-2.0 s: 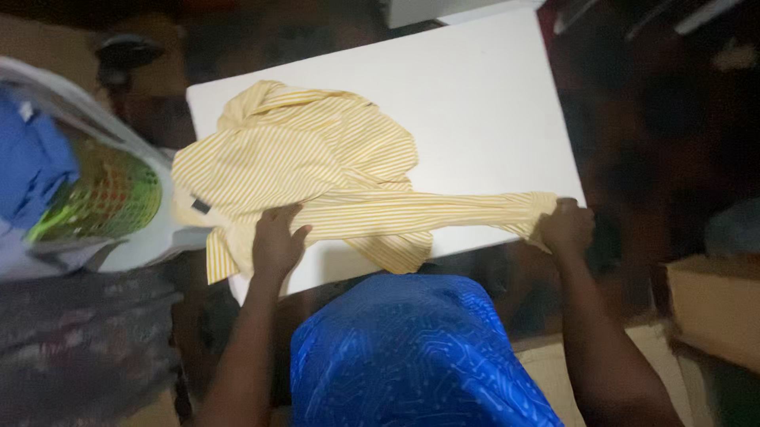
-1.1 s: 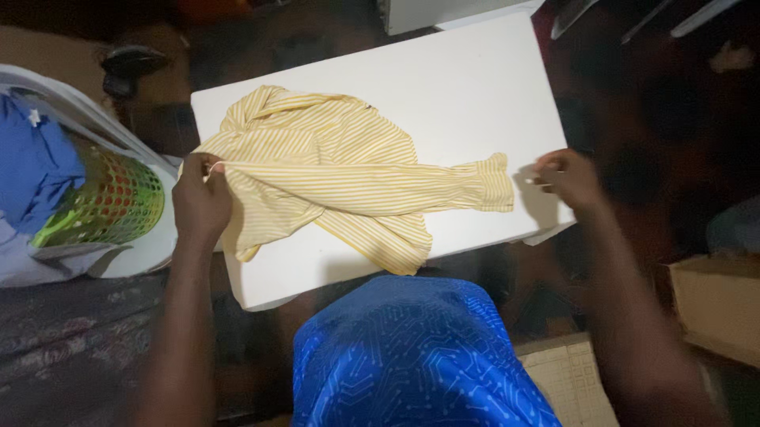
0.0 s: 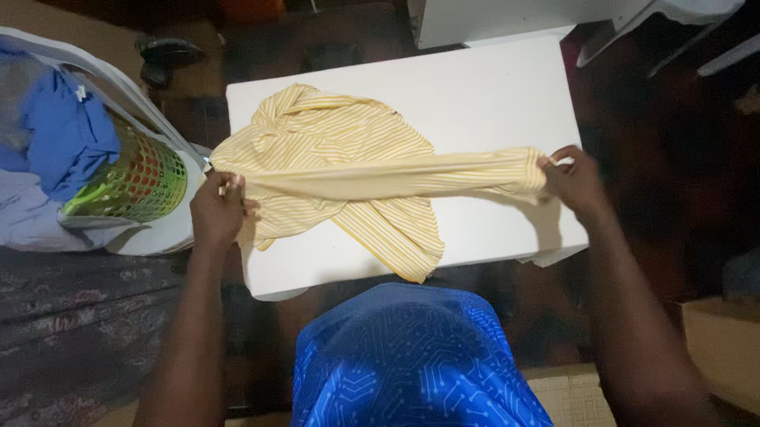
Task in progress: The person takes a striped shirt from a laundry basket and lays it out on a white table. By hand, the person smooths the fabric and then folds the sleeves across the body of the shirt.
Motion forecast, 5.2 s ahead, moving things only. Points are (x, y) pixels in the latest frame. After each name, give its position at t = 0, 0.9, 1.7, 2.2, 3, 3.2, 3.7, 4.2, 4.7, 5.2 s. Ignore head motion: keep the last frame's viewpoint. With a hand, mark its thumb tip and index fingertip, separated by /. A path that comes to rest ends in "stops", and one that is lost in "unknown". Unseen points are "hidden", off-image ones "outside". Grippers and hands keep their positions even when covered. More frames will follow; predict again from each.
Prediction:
yellow and white striped shirt: (344, 170) (344, 175) (328, 132) (312, 154) (312, 161) (312, 161) (313, 158) (316, 159) (326, 159) (330, 159)
left hand: (241, 176)/(242, 180) (262, 180)/(267, 183) (279, 208)/(265, 179) (286, 232)/(271, 235) (288, 236)/(277, 238) (330, 236)/(330, 217) (339, 257)/(331, 183) (271, 240)/(247, 203) (280, 217)/(277, 218) (239, 170)/(225, 165)
right hand: (542, 163)/(550, 160) (547, 175)/(557, 169) (635, 150)/(623, 147) (545, 213)/(554, 212) (482, 237)/(504, 212) (477, 228)/(492, 215) (459, 237)/(499, 195) (462, 237)/(506, 193) stops

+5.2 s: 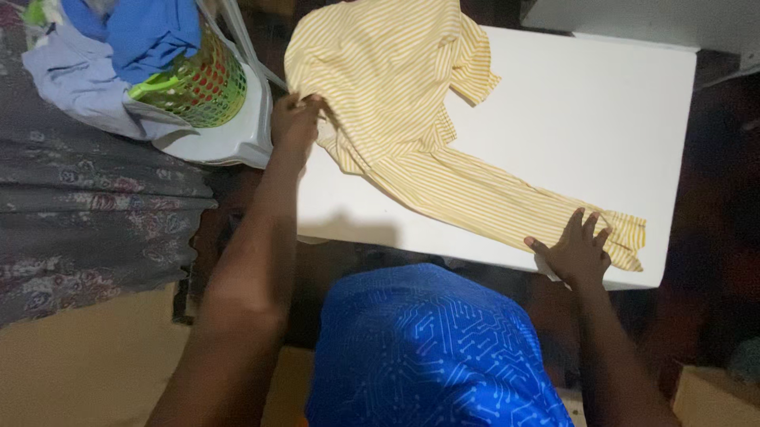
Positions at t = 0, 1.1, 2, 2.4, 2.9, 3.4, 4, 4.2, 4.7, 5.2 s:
yellow and white striped shirt: (406, 119) (407, 115) (401, 118) (403, 117) (401, 117) (397, 123) (407, 124) (407, 123) (414, 120) (430, 110)
left hand: (320, 102)/(304, 92) (344, 94)/(337, 99) (307, 115)/(275, 114) (307, 138)/(288, 146) (302, 145)/(288, 151) (274, 124)/(267, 145) (340, 182)/(329, 186) (363, 208)/(353, 210) (450, 162)/(445, 163) (478, 161)/(473, 147)
right hand: (523, 242)/(582, 211) (524, 245)/(583, 214) (528, 245)/(585, 212) (528, 245)/(584, 210) (531, 244)/(587, 209) (540, 247)/(591, 205) (590, 241)/(618, 232) (612, 253)/(647, 250) (576, 192)/(578, 188) (607, 211)/(607, 211)

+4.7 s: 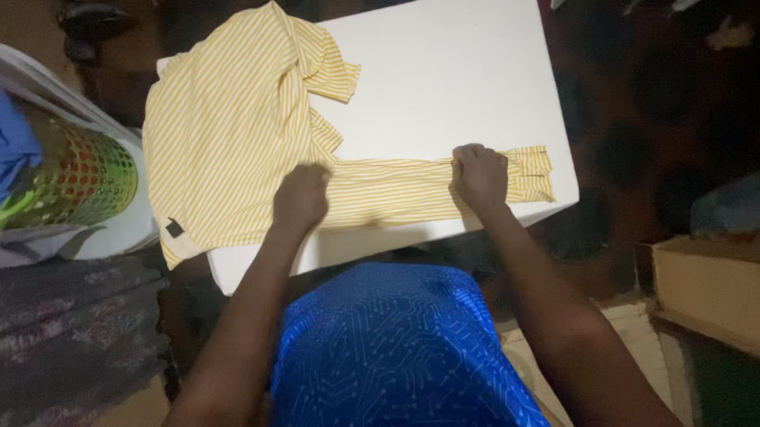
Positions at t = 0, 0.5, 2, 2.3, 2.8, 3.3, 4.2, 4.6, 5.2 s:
yellow and white striped shirt: (271, 152) (271, 141) (251, 147) (259, 151) (256, 146) (255, 151) (266, 150) (266, 149) (261, 156)
left hand: (323, 179)/(322, 180) (349, 168)/(339, 156) (283, 135)/(292, 142) (263, 133)/(280, 138) (322, 156)/(315, 159) (285, 133)/(297, 154) (216, 118)/(244, 132) (164, 120)/(200, 127) (323, 217)/(315, 177)
right hand: (456, 161)/(458, 156) (476, 175)/(479, 173) (369, 195)/(371, 194) (379, 190)/(378, 191) (370, 197)/(370, 191) (370, 206)/(364, 192) (378, 206)/(379, 200) (390, 208)/(389, 199) (403, 181)/(399, 183)

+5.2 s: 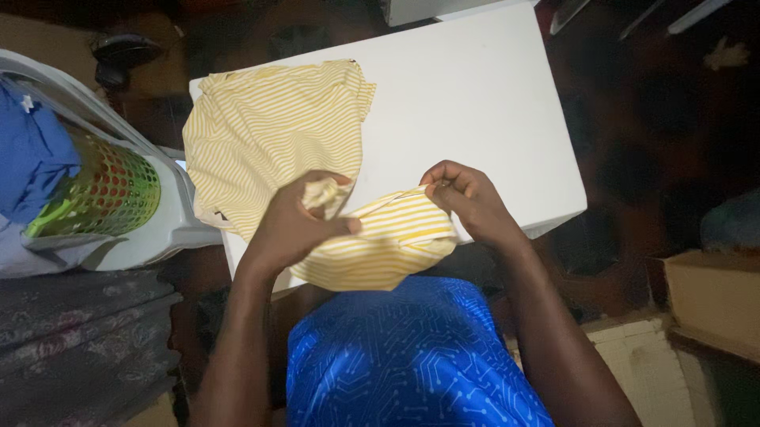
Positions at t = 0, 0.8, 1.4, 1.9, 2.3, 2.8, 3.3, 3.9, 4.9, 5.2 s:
left hand: (354, 221)/(345, 185) (371, 220)/(362, 202) (408, 208)/(405, 198) (377, 191)/(377, 194) (375, 189)/(369, 192) (377, 187)/(374, 192) (387, 194)/(379, 195) (386, 184)/(378, 184) (384, 188)/(379, 185) (391, 195)/(386, 189)
right hand: (427, 187)/(422, 190) (424, 185)/(423, 190) (413, 198)/(412, 200) (431, 202)/(430, 198) (433, 192)/(434, 189) (430, 183)/(417, 170) (422, 190)/(423, 191) (425, 186)/(424, 170) (418, 196)/(426, 189) (396, 208)/(395, 196)

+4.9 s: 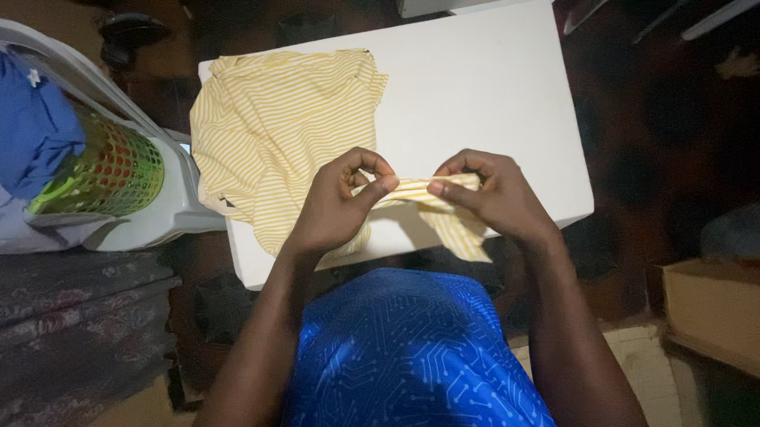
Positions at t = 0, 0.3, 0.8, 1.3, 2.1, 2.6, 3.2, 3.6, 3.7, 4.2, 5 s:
yellow and white striped shirt: (303, 148) (297, 148) (303, 148) (312, 149) (312, 152) (302, 146) (299, 154) (303, 156) (303, 157) (307, 155) (321, 157)
left hand: (396, 181)/(391, 178) (403, 189)/(398, 182) (379, 191)/(371, 188) (359, 204)/(350, 204) (336, 174)/(316, 190) (316, 150)/(323, 150) (364, 173)/(371, 169) (341, 148)/(345, 145) (332, 139)/(335, 137) (289, 109)/(292, 110) (241, 90)/(245, 96)
right hand: (430, 191)/(437, 184) (407, 202)/(405, 190) (447, 173)/(449, 172) (493, 162)/(492, 161) (488, 178)/(488, 179) (455, 193)/(456, 192) (374, 197)/(376, 194) (388, 212)/(392, 212) (394, 218)/(398, 215) (427, 231)/(429, 227) (473, 234)/(468, 227)

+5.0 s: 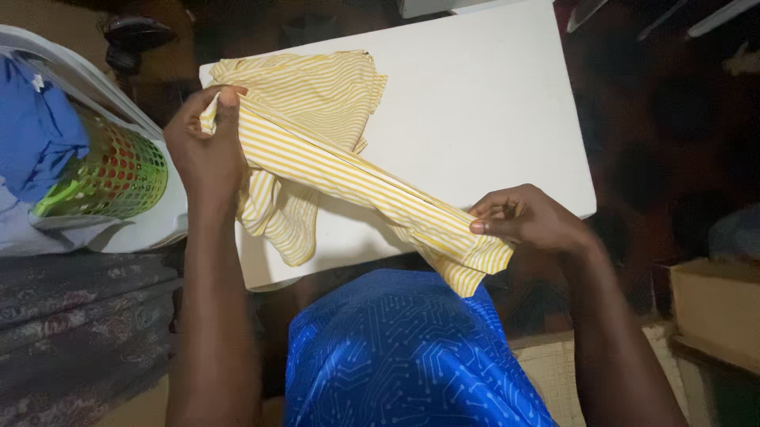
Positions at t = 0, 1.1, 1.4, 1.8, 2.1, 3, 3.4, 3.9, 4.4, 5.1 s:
yellow and white striped shirt: (318, 154) (329, 155) (326, 152) (333, 156) (320, 158) (314, 164) (318, 151) (331, 108) (311, 152) (316, 154)
left hand: (237, 89)/(241, 94) (302, 157)/(287, 150) (305, 168)/(286, 153) (302, 146)/(284, 137) (318, 213)/(324, 242) (285, 197)/(303, 188) (261, 165)/(294, 154) (189, 139)/(205, 129) (283, 221)/(282, 222) (298, 214)/(275, 220)
right hand: (472, 230)/(468, 223) (572, 167)/(566, 165) (561, 181)/(567, 170) (572, 161)/(574, 163) (568, 167)/(577, 167) (506, 212)/(494, 206) (542, 151)/(525, 149) (578, 108)/(575, 92) (528, 201)/(530, 192) (494, 194)/(505, 191)

